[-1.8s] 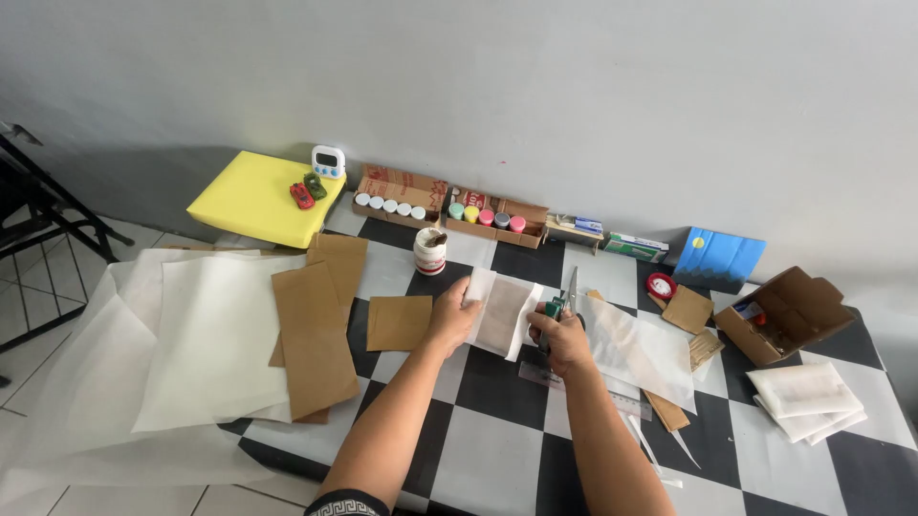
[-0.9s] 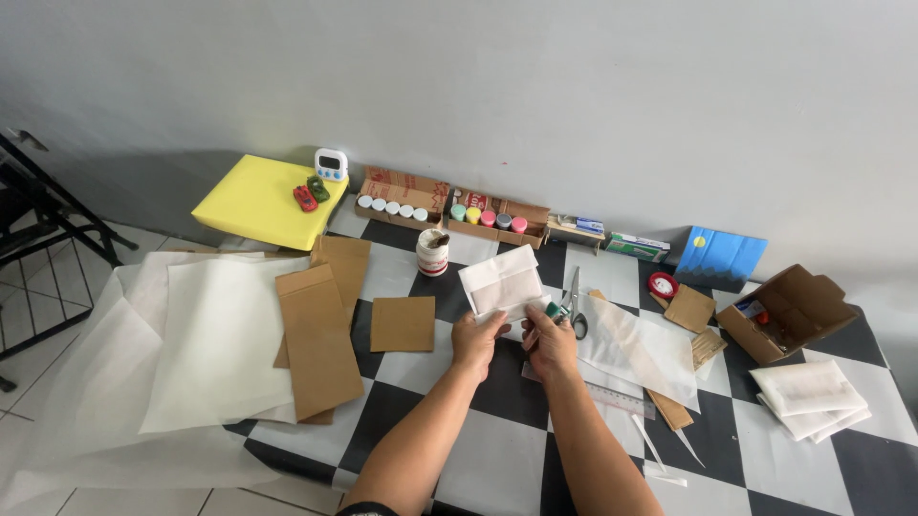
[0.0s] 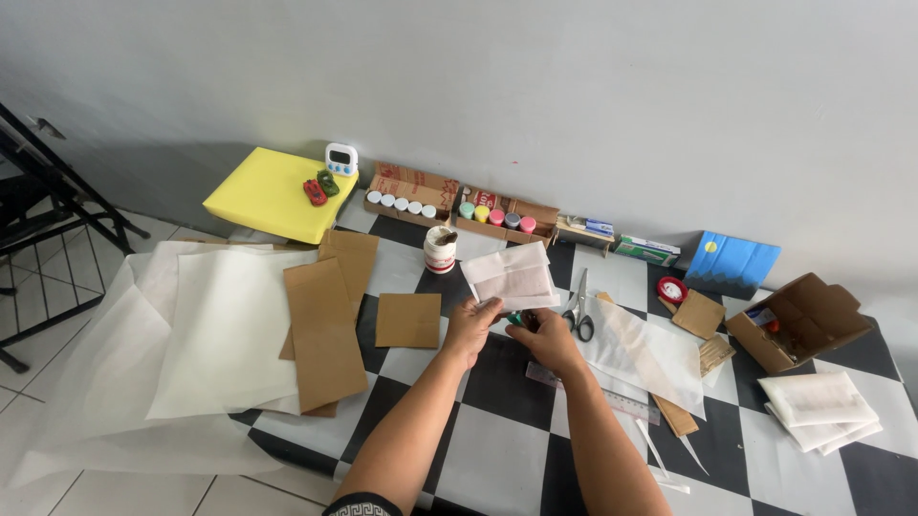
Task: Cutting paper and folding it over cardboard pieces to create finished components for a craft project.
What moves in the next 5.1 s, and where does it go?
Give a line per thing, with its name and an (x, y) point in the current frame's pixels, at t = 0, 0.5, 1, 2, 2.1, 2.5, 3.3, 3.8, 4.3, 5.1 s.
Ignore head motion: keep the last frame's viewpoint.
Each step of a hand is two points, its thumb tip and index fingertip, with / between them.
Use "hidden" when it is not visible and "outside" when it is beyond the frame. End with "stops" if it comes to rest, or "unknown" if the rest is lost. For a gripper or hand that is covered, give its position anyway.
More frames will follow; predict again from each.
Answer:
white paper-wrapped cardboard square: (511, 278) (521, 287) (536, 283) (520, 277) (525, 284) (510, 286) (520, 303) (526, 307) (526, 316) (654, 346)
green stapler: (522, 320) (526, 320) (543, 317) (577, 314) (577, 313) (561, 318) (575, 313) (580, 311) (578, 318) (708, 375)
left hand: (507, 299)/(503, 292) (517, 303)/(515, 299) (525, 306)/(520, 317) (511, 298)/(506, 294) (514, 303)/(507, 296) (515, 300)/(498, 290) (505, 308)/(504, 298) (486, 293)/(493, 289) (507, 314)/(503, 307) (581, 333)/(565, 316)
right hand: (509, 330)/(520, 324) (516, 323)/(521, 322) (542, 314)/(544, 321) (564, 305)/(567, 305) (553, 311)/(565, 307) (528, 320)/(543, 323) (551, 318)/(562, 304) (550, 317)/(562, 304) (549, 324)/(564, 314) (671, 368)/(686, 372)

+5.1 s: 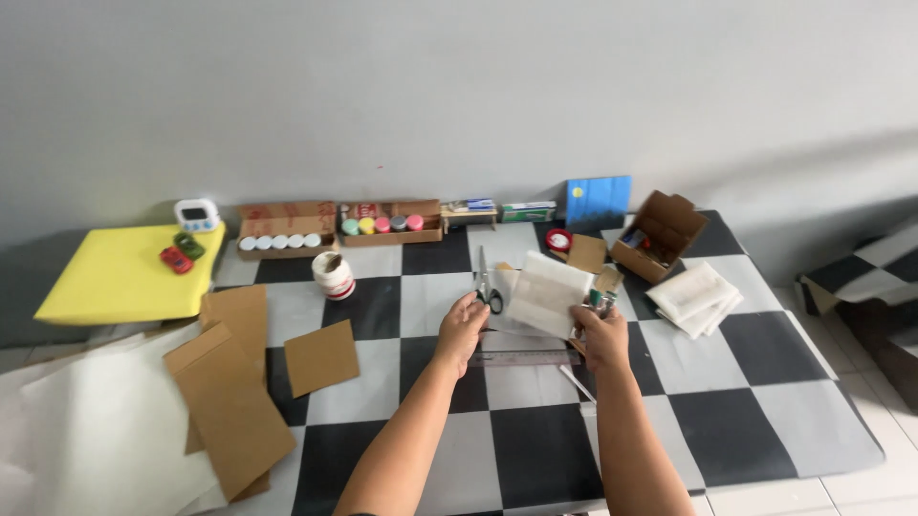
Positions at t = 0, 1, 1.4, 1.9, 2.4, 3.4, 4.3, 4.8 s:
white paper-wrapped cardboard square: (549, 295) (701, 333) stops
green stapler: (600, 304) (491, 318) (483, 308) (507, 313) (533, 319) stops
large white paper sheet: (108, 430) (108, 430) (108, 430) (108, 430) (94, 463) (239, 414) (303, 374) (320, 357)
left hand: (488, 306)/(473, 294) (447, 339)/(438, 323) (321, 368)/(275, 350) (137, 445)/(70, 493) (118, 487)/(75, 512) (323, 452)/(266, 414) (392, 391)/(345, 351) (340, 425)/(305, 381)
right hand: (573, 309)/(586, 307) (478, 327)/(490, 311) (489, 311)/(500, 279) (484, 319)/(497, 282) (302, 407)/(296, 375) (340, 379)/(347, 360) (438, 337)/(440, 312) (484, 320)/(491, 310)

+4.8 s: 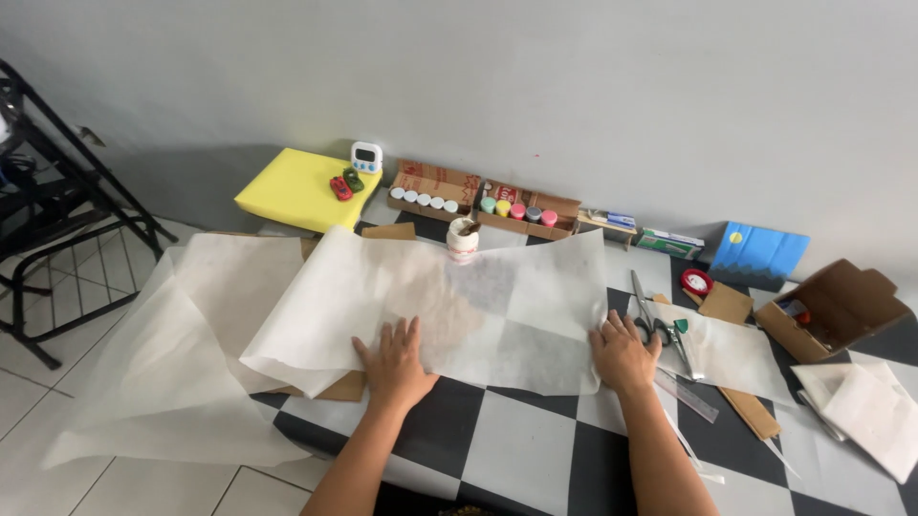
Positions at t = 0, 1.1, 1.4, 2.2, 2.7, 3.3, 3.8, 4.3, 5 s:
brown cardboard square: (449, 308) (449, 308) (449, 308) (470, 297) (472, 278) (529, 329) (529, 316) (528, 331) (548, 331)
large white paper sheet: (430, 308) (312, 251) (293, 264) (342, 286) stops
small translucent white paper sheet: (727, 353) (722, 350) (694, 329) (570, 324) (512, 328) (536, 299) (550, 304) (557, 306) (528, 303)
left hand: (435, 371)/(416, 321) (324, 307)/(323, 328) (311, 324)/(257, 352) (449, 306)/(455, 286) (442, 293)/(439, 273) (500, 372)/(493, 331) (490, 334)/(489, 321) (519, 348)/(499, 329) (506, 348)/(508, 320)
right hand: (592, 332)/(599, 326) (638, 336)/(639, 339) (671, 326)/(667, 326) (572, 343)/(574, 338) (514, 365)/(516, 332) (542, 358)/(559, 324) (568, 354)/(565, 350) (576, 348)/(572, 342) (532, 362)/(559, 322)

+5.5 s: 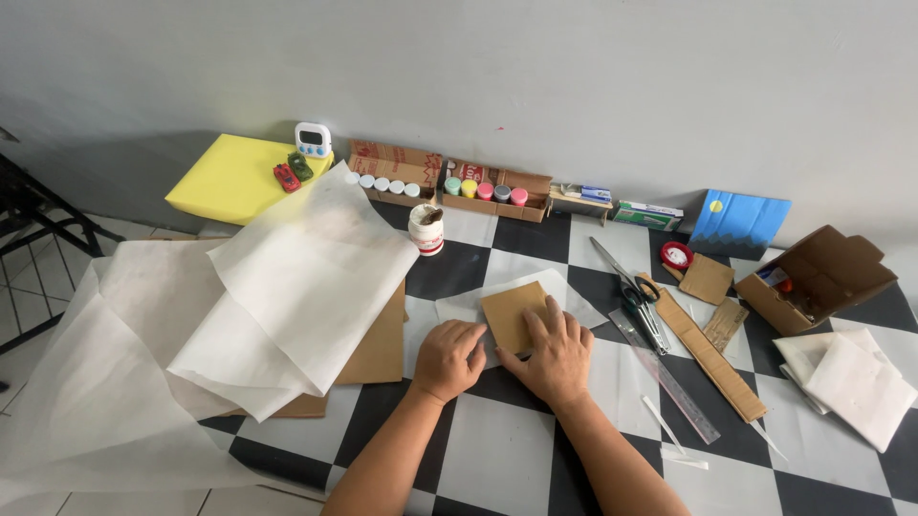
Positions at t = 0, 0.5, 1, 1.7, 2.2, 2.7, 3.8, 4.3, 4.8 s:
black-handled scissors: (627, 278) (627, 278) (627, 278) (627, 278) (627, 278) (627, 278) (633, 276) (558, 303) (586, 334)
brown cardboard square: (516, 317) (514, 339) (510, 331) (519, 328) (511, 321) (509, 321) (497, 325) (498, 326) (494, 319)
small translucent white paper sheet: (519, 305) (529, 325) (499, 344) stops
left hand: (480, 342)/(487, 329) (486, 354)/(493, 350) (492, 358)/(497, 343) (496, 355)/(499, 348) (495, 353)/(493, 332) (493, 354)/(488, 333) (481, 317)/(476, 311) (490, 350)/(464, 320) (474, 342)/(461, 325)
right hand: (495, 351)/(529, 316) (560, 321)/(557, 316) (502, 378)/(529, 306) (554, 323)/(565, 293) (538, 337)/(540, 322) (520, 345)/(546, 298) (625, 293)/(635, 296) (547, 320)/(556, 295) (545, 328)/(565, 304)

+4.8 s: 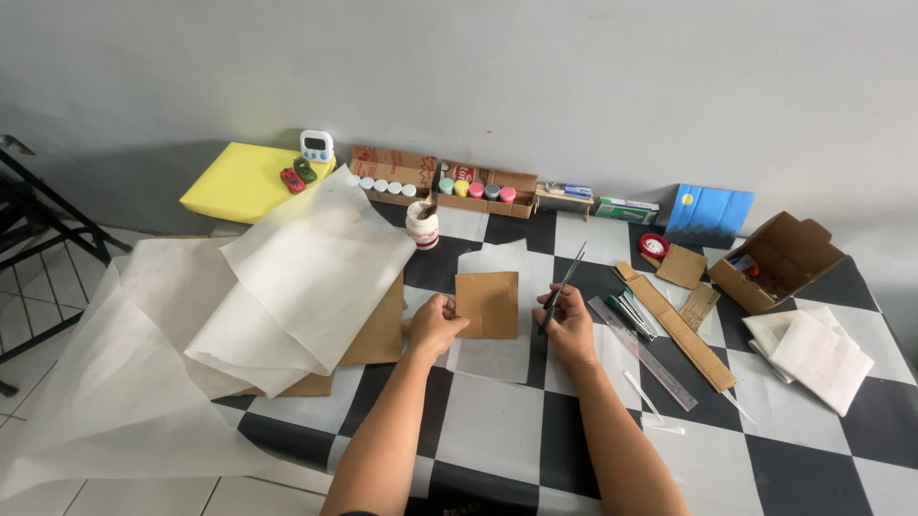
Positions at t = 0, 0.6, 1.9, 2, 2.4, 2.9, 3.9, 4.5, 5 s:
black-handled scissors: (559, 291) (570, 257) (553, 262) (552, 261) (560, 259) (570, 264) (597, 263) (597, 275) (529, 251)
clear ruler: (643, 353) (643, 353) (643, 353) (643, 353) (643, 353) (643, 353) (643, 353) (596, 311) (508, 294)
brown cardboard square: (486, 305) (501, 255) (503, 254) (503, 257) (504, 257) (506, 271) (508, 275) (506, 283) (502, 295)
left hand: (467, 324)/(455, 310) (477, 267)/(475, 260) (491, 271)/(484, 268) (495, 274)/(487, 269) (468, 270)/(482, 272) (480, 284)/(478, 273) (485, 274)/(485, 283) (484, 272)/(490, 270) (496, 288)/(491, 270)
right hand: (533, 310)/(551, 288) (532, 278)/(547, 261) (521, 284)/(535, 268) (522, 285)/(534, 269) (528, 281)/(540, 266) (544, 272)/(553, 260) (570, 279)/(585, 267) (602, 306)/(602, 289) (506, 271)/(519, 259)

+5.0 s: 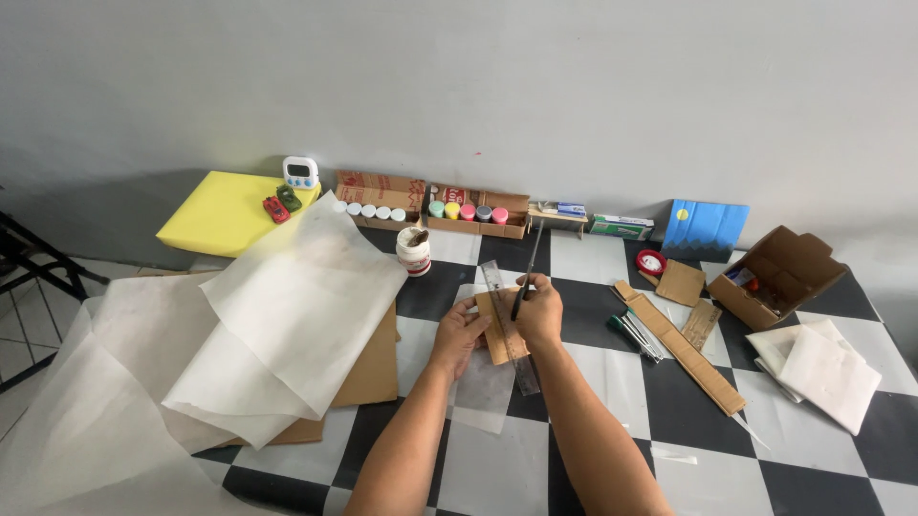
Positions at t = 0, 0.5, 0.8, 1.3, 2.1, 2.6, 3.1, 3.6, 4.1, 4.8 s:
black-handled scissors: (526, 278) (561, 294) (551, 298) (558, 296) (515, 318) (553, 298) stops
clear ruler: (508, 327) (487, 323) (485, 321) (497, 293) (468, 319) (485, 300) (494, 290) (500, 283) (495, 286) (494, 289)
brown cardboard square: (501, 324) (499, 314) (494, 312) (477, 300) stops
left hand: (494, 316)/(488, 298) (482, 309)/(470, 294) (493, 311)/(468, 292) (447, 299)/(450, 292) (458, 294)/(456, 288) (463, 302)/(456, 296) (449, 294)/(458, 284) (486, 290)/(470, 283) (486, 287)/(461, 282) (487, 287)/(472, 279)
right hand: (504, 299)/(516, 285) (532, 319)/(543, 307) (520, 324)/(535, 309) (523, 326)/(537, 313) (496, 347)/(507, 332) (525, 327)/(537, 312) (523, 323)/(538, 309) stops

